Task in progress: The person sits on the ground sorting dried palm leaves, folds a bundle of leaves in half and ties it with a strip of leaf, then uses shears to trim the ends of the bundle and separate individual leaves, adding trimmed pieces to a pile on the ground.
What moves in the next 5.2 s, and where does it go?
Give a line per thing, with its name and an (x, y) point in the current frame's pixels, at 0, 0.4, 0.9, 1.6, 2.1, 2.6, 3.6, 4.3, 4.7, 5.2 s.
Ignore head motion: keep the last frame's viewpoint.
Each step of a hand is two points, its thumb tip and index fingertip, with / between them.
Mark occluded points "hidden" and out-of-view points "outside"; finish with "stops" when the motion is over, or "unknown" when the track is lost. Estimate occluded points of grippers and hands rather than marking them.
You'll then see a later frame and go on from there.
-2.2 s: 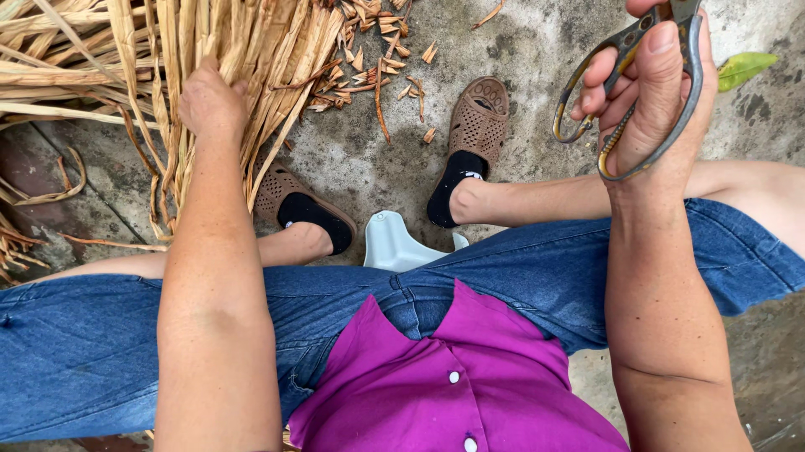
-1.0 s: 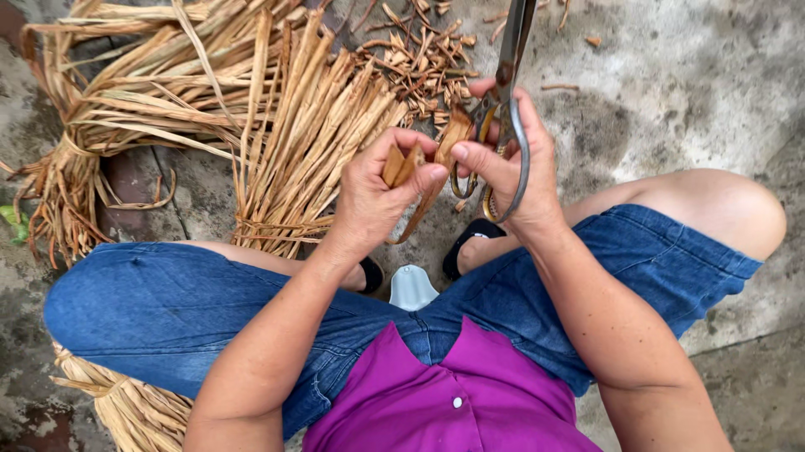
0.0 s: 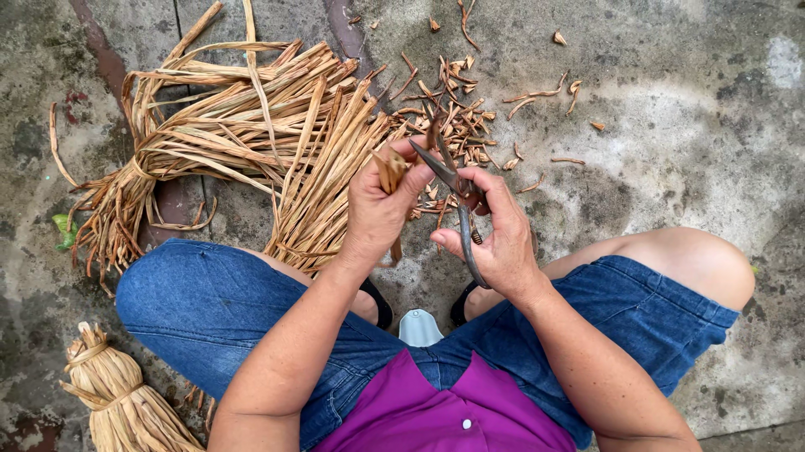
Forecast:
large metal shears: (460, 191) (457, 188) (455, 193) (505, 148) (459, 114) (468, 119) (446, 193) (448, 187) (481, 167) (455, 146)
handful of dried palm leaves: (396, 182) (397, 185) (394, 186) (209, 58) (278, 114) (356, 84) (389, 191) (393, 187) (217, 107) (328, 122)
left hand: (429, 171)/(426, 147) (423, 169)/(418, 161) (427, 172)/(421, 162) (252, 36)/(231, 44) (298, 94)/(297, 86) (382, 78)/(376, 68) (413, 181)/(415, 154) (418, 179)/(420, 162) (241, 84)/(224, 83) (346, 118)/(345, 114)
right hand: (432, 239)/(464, 173) (429, 237)/(462, 169) (430, 229)/(460, 176) (482, 165)/(487, 151) (442, 128)/(445, 118) (446, 136)/(461, 109) (418, 222)/(447, 168) (420, 211)/(437, 178) (459, 182)/(466, 165) (437, 157)/(441, 145)

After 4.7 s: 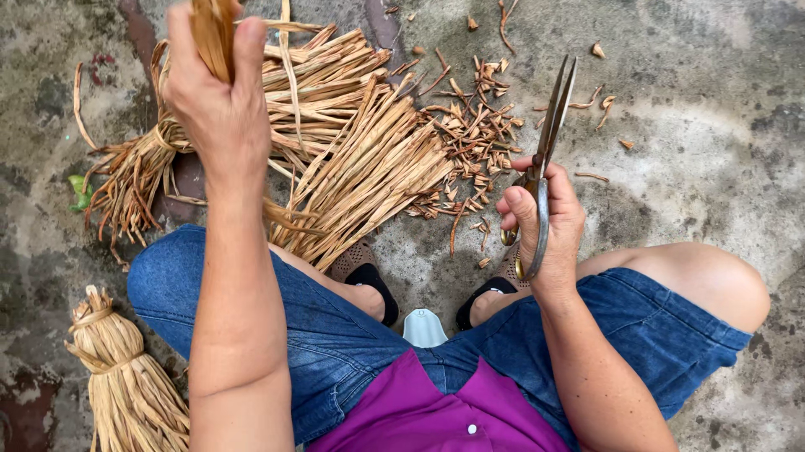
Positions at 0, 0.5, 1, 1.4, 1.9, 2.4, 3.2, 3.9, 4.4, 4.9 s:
large metal shears: (538, 171) (504, 142) (493, 146) (514, 173) (494, 214) (485, 213) (526, 194) (505, 148) (508, 142) (601, 170)
handful of dried palm leaves: (220, 56) (350, 101) (352, 111) (415, 129) (428, 194) (432, 200) (312, 130) (361, 104) (379, 93) (439, 213)
left hand: (253, 29)/(232, 26) (371, 98)/(370, 93) (373, 109)/(361, 100) (444, 118)/(447, 111) (454, 190)/(461, 172) (460, 197)/(464, 155) (317, 105)/(317, 98) (385, 97)/(376, 88) (409, 90)/(404, 91) (458, 227)/(461, 220)
right hand: (508, 186)/(517, 166) (480, 153)/(485, 139) (469, 158)/(478, 142) (476, 186)/(511, 147) (459, 231)/(492, 188) (448, 227)/(483, 187) (499, 203)/(505, 188) (483, 158)/(485, 148) (484, 149)/(491, 135) (543, 188)/(583, 154)

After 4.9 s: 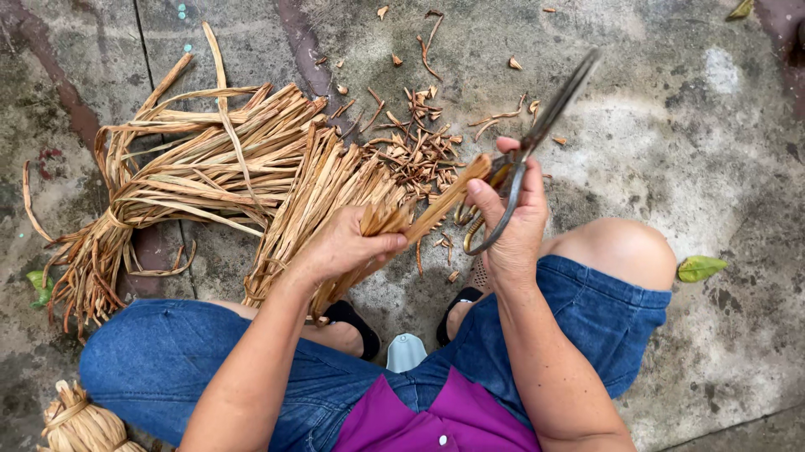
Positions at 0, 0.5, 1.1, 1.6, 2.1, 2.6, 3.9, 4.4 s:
large metal shears: (521, 153) (462, 197) (403, 217) (401, 214) (401, 216) (463, 185) (453, 150) (518, 161)
handful of dried palm leaves: (384, 229) (376, 245) (352, 224) (352, 220) (356, 218) (264, 182) (351, 158) (394, 212)
left hand: (404, 239)/(408, 231) (406, 234)/(409, 217) (377, 204)/(380, 197) (376, 203)/(377, 195) (379, 203)/(381, 198) (267, 153)/(276, 150) (377, 145)/(368, 145) (429, 221)/(432, 209)
right hand: (471, 182)/(502, 141) (420, 236)/(444, 183) (380, 263)/(406, 195) (377, 260)/(404, 195) (381, 252)/(403, 201) (435, 202)/(445, 179) (434, 162)/(437, 150) (467, 192)/(499, 151)

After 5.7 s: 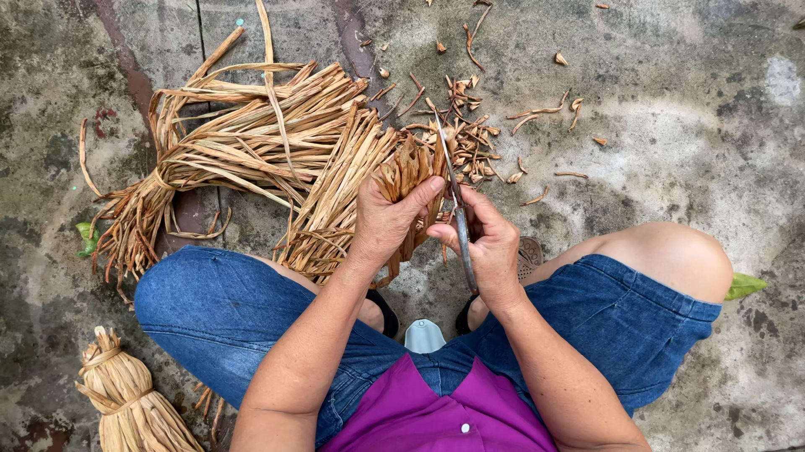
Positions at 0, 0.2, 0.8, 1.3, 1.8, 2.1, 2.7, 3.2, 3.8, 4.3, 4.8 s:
large metal shears: (458, 207) (464, 195) (513, 158) (501, 128) (494, 145) (492, 164) (478, 173) (476, 182) (474, 205) (455, 222) (445, 214)
handful of dried palm leaves: (405, 188) (408, 190) (292, 101) (361, 147) (355, 164) (349, 182) (350, 181) (391, 154) (380, 206) (399, 199) (384, 209)
left hand: (437, 182)/(433, 179) (434, 185)/(432, 176) (334, 68)/(316, 49) (384, 139)/(378, 125) (367, 156)/(367, 145) (363, 176)/(364, 177) (373, 175)/(367, 166) (426, 153)/(423, 141) (403, 201)/(404, 185) (421, 198)/(406, 175) (409, 197)/(409, 182)
right hand: (429, 231)/(449, 188) (436, 225)/(455, 190) (503, 166)/(495, 155) (490, 135)/(483, 131) (479, 153)/(476, 144) (476, 169)/(472, 159) (460, 182)/(460, 170) (447, 195)/(473, 163) (446, 235)/(456, 184) (423, 245)/(444, 193) (413, 245)/(446, 190)

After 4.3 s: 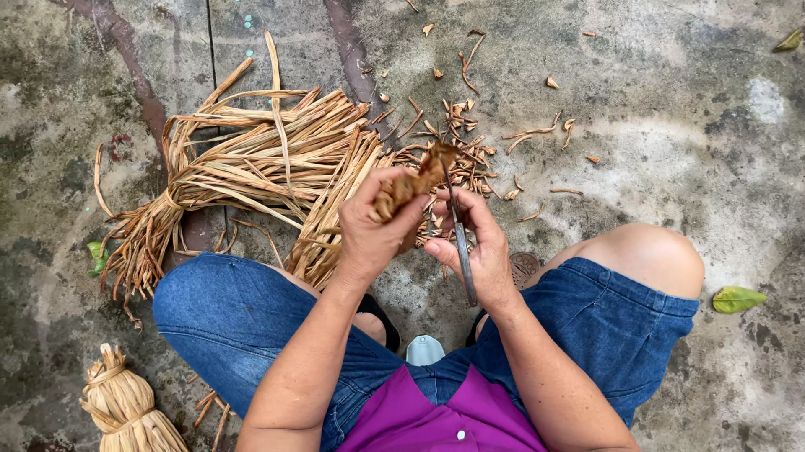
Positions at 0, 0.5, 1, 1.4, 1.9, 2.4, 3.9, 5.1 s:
large metal shears: (457, 223) (447, 216) (452, 216) (459, 218) (461, 220) (496, 214) (547, 256) outside
handful of dried palm leaves: (402, 201) (388, 212) (395, 220) (399, 218) (400, 213) (412, 224) (466, 263) hidden
left hand: (423, 200)/(409, 178) (412, 200)/(411, 186) (419, 211)/(419, 197) (425, 219)/(424, 205) (427, 209)/(423, 194) (436, 230)/(436, 217) (489, 267)/(486, 249) unknown
right hand: (426, 246)/(445, 196) (416, 246)/(447, 193) (426, 243)/(445, 201) (431, 240)/(447, 206) (433, 237)/(451, 206) (467, 232)/(478, 216) (501, 265)/(530, 236) outside

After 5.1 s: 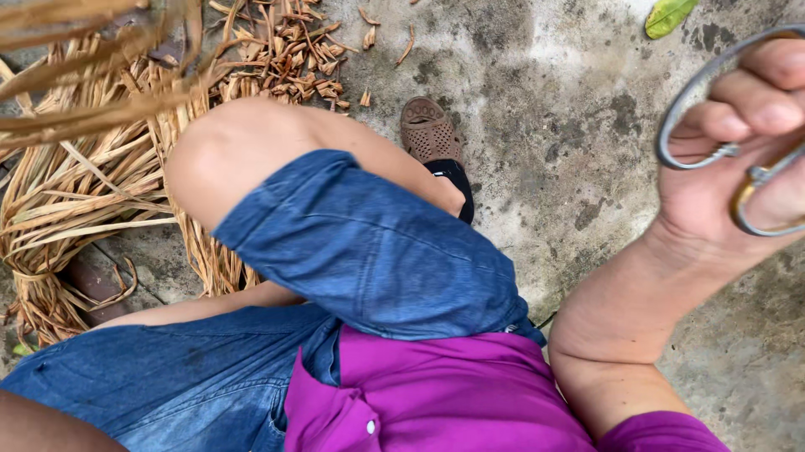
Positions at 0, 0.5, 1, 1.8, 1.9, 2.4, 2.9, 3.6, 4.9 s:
large metal shears: (748, 132) (758, 63) (165, 162) outside (123, 15) (136, 113) (134, 143) (111, 11) outside
handful of dried palm leaves: hidden hidden hidden outside (96, 13) outside outside outside outside
right hand: (774, 112)/(763, 85) outside/(770, 25) (198, 205)/(152, 162) (112, 15)/outside (114, 74)/outside (165, 135)/(99, 67) (171, 182)/(123, 115) (134, 98)/outside (145, 72)/outside

